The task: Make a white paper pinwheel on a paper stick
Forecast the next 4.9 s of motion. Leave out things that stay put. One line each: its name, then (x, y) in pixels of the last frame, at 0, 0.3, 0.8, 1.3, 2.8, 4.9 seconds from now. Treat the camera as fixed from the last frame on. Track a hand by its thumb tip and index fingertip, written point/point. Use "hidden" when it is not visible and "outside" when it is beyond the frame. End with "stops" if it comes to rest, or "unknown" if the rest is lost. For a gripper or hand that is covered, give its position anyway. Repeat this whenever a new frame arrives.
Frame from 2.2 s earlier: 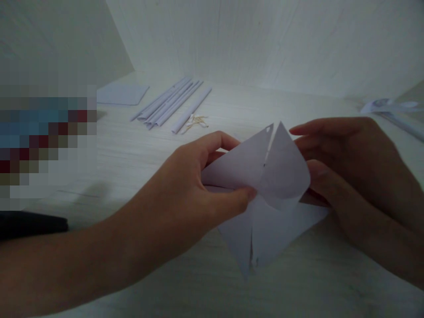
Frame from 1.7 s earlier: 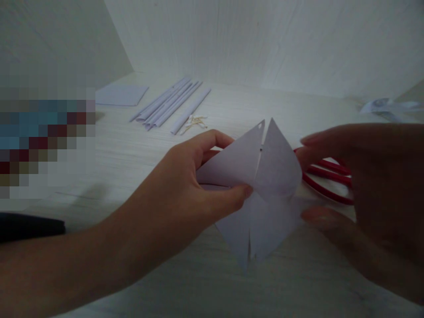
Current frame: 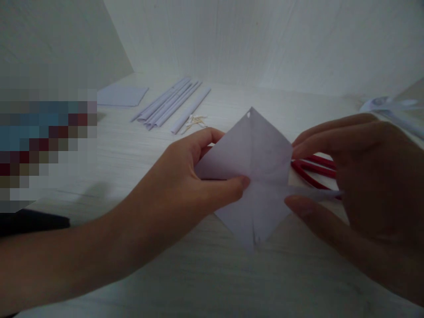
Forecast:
white paper pinwheel head: (254, 181) (253, 176) (252, 167) (253, 169) (255, 181) (249, 177)
left hand: (250, 180)/(249, 159) (254, 176)/(248, 156) (243, 170)/(245, 148) (245, 166)/(247, 146) (236, 184)/(251, 155) (248, 170)/(243, 150)

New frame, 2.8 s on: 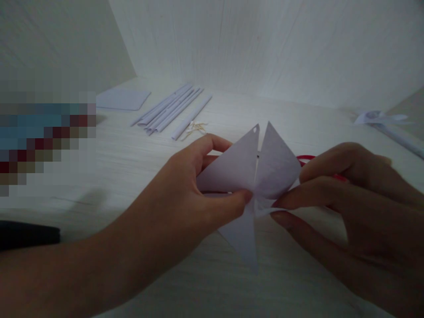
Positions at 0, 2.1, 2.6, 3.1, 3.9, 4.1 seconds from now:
left hand: (237, 195)/(252, 166) (250, 181)/(244, 160) (244, 188)/(251, 165) (255, 195)/(254, 166) (244, 202)/(249, 173) (245, 206)/(249, 175)

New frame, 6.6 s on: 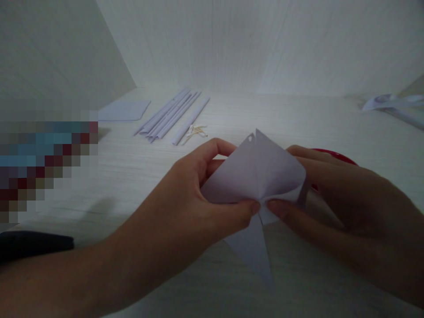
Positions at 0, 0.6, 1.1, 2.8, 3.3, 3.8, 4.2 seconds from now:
white paper pinwheel head: (258, 199) (261, 200) (246, 177) (249, 168) (248, 168) (251, 171) (251, 172)
left hand: (262, 203)/(261, 173) (261, 207)/(269, 171) (244, 181)/(248, 155) (237, 175)/(251, 163) (246, 176)/(253, 156) (254, 175)/(249, 155) (245, 181)/(248, 157)
right hand: (266, 198)/(282, 207) (271, 200)/(280, 207) (295, 193)/(313, 176) unknown

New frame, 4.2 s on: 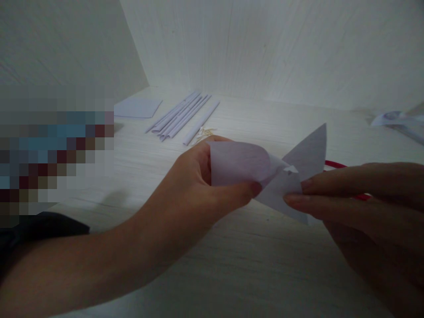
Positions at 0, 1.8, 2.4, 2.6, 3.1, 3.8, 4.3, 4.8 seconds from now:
white paper pinwheel head: (264, 178) (267, 193) (269, 202) (272, 204) (274, 209) (281, 214) (281, 212) (278, 210)
right hand: (330, 213)/(293, 214) (276, 210)/(324, 192) (273, 211)/(310, 185) (271, 214)/(298, 168) (276, 220)/(290, 159) (276, 216)/(288, 157) (283, 209)/(288, 157) (285, 211)/(290, 158)

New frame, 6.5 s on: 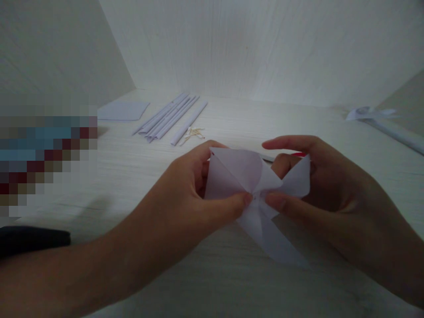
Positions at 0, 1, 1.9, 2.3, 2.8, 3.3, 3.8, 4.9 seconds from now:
white paper pinwheel head: (256, 196) (257, 196) (256, 200) (255, 203) (256, 204) (256, 205) (257, 200) (269, 179)
left hand: (250, 197)/(253, 172) (255, 198)/(251, 173) (254, 201)/(253, 173) (251, 201)/(253, 176) (255, 199)/(254, 174) (253, 201)/(254, 177) (256, 204)/(256, 178) (241, 170)/(256, 170)
right hand: (259, 194)/(263, 149) (262, 193)/(263, 152) (257, 202)/(258, 148) (256, 203)/(258, 148) (256, 203)/(258, 150) (256, 202)/(257, 151) (258, 200)/(260, 150) (275, 176)/(277, 145)

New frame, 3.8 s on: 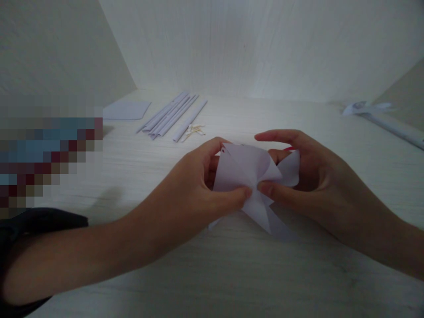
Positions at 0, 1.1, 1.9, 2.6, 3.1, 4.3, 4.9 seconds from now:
white paper pinwheel head: (254, 187) (265, 169) (265, 179) (268, 184) (265, 184) (263, 187) (261, 190)
left hand: (253, 190)/(253, 167) (240, 160)/(253, 159) (249, 151)/(238, 181) (272, 175)/(261, 191) (263, 191)/(260, 192) (258, 192)/(260, 198) (264, 188)/(270, 193)
right hand: (256, 187)/(257, 142) (271, 165)/(273, 138) (265, 178)/(267, 141) (265, 183)/(270, 141) (261, 184)/(268, 141) (260, 185)/(261, 146) (257, 188)/(258, 149)

